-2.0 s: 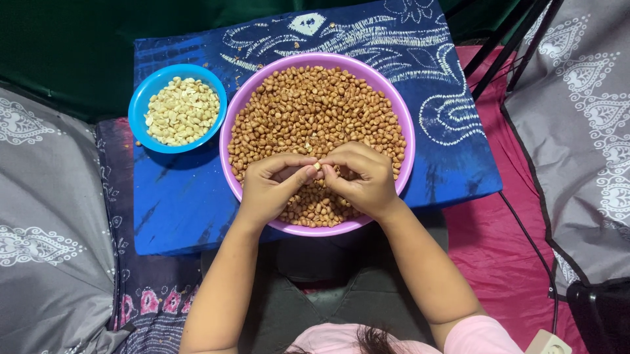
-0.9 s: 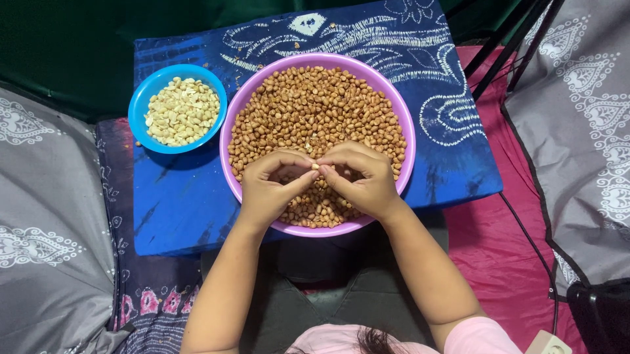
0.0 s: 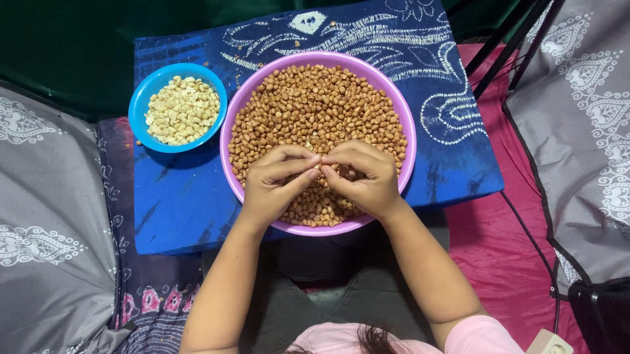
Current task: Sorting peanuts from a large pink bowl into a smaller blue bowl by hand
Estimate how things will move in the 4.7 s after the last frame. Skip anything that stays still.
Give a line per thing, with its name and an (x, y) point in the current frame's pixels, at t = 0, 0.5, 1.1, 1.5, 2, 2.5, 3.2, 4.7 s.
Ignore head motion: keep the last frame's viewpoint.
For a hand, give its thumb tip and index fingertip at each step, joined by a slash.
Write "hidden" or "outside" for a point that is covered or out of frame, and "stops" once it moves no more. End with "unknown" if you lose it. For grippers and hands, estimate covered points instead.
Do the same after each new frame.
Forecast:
left hand: (319, 171)/(319, 160) (322, 174)/(318, 167) (322, 175)/(323, 174) (320, 172)/(319, 169) (321, 173)/(321, 170) (318, 172)/(319, 163) (320, 177)/(318, 171) (313, 167)/(311, 158)

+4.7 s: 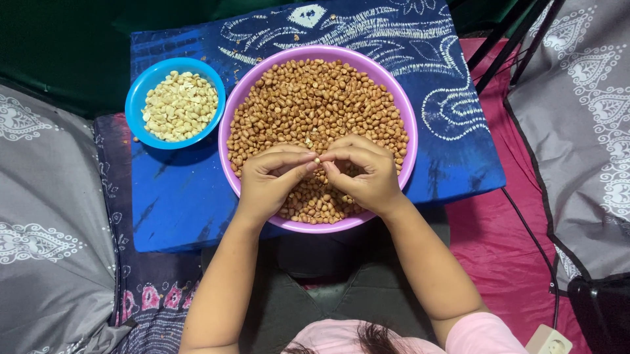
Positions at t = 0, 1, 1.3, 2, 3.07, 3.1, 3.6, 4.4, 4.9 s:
left hand: (313, 164)/(311, 154) (322, 171)/(321, 160) (321, 173)/(321, 160) (310, 165)/(315, 155) (312, 162)/(317, 154) (311, 162)/(316, 154) (319, 164)/(322, 159) (316, 169)/(315, 156) (321, 168)/(324, 164)

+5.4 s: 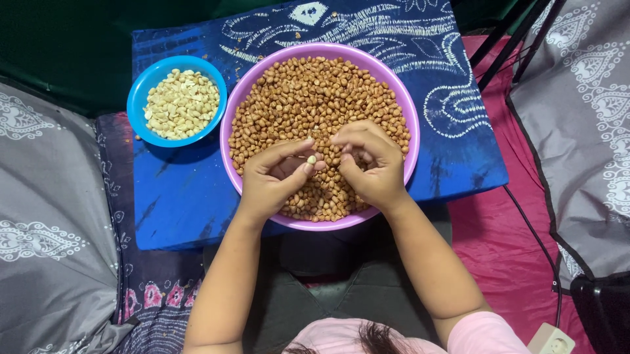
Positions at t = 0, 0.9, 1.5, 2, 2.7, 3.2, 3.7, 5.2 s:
left hand: (314, 164)/(314, 140) (311, 158)/(311, 146) (314, 161)/(315, 150) (316, 162)/(317, 154) (314, 160)/(317, 150) (319, 160)/(324, 153) (316, 162)/(315, 152) (319, 164)/(321, 157)
right hand: (342, 150)/(333, 142) (324, 158)/(327, 159) (320, 158)/(319, 156) (322, 159)/(319, 159) (321, 158)/(322, 159) (323, 156)/(325, 160) (322, 158)/(319, 155) (322, 161)/(324, 160)

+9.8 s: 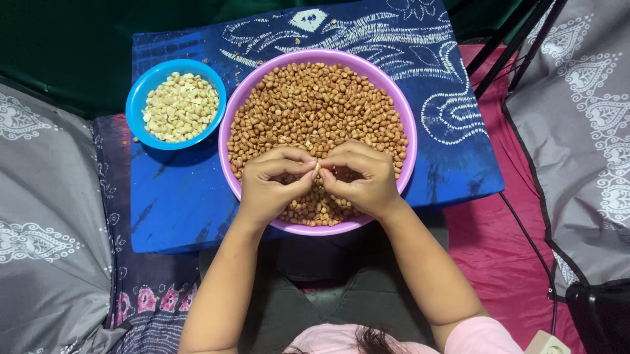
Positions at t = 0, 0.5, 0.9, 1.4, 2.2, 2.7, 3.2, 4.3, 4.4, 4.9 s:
left hand: (318, 173)/(316, 166) (319, 175)/(318, 167) (317, 172)/(316, 160) (321, 170)/(319, 163) (315, 172)/(312, 162) (318, 171)/(314, 161) (321, 172)/(319, 171) (313, 168)/(314, 153) (314, 168)/(313, 154) (319, 170)/(319, 165)
right hand: (319, 166)/(320, 166) (322, 165)/(322, 169) (320, 166)/(322, 164) (321, 162)/(322, 164) (333, 161)/(328, 164) (322, 163)/(321, 166) (322, 161)/(323, 166) (323, 159)/(323, 159) (322, 159)/(321, 158) (318, 162)/(319, 163)

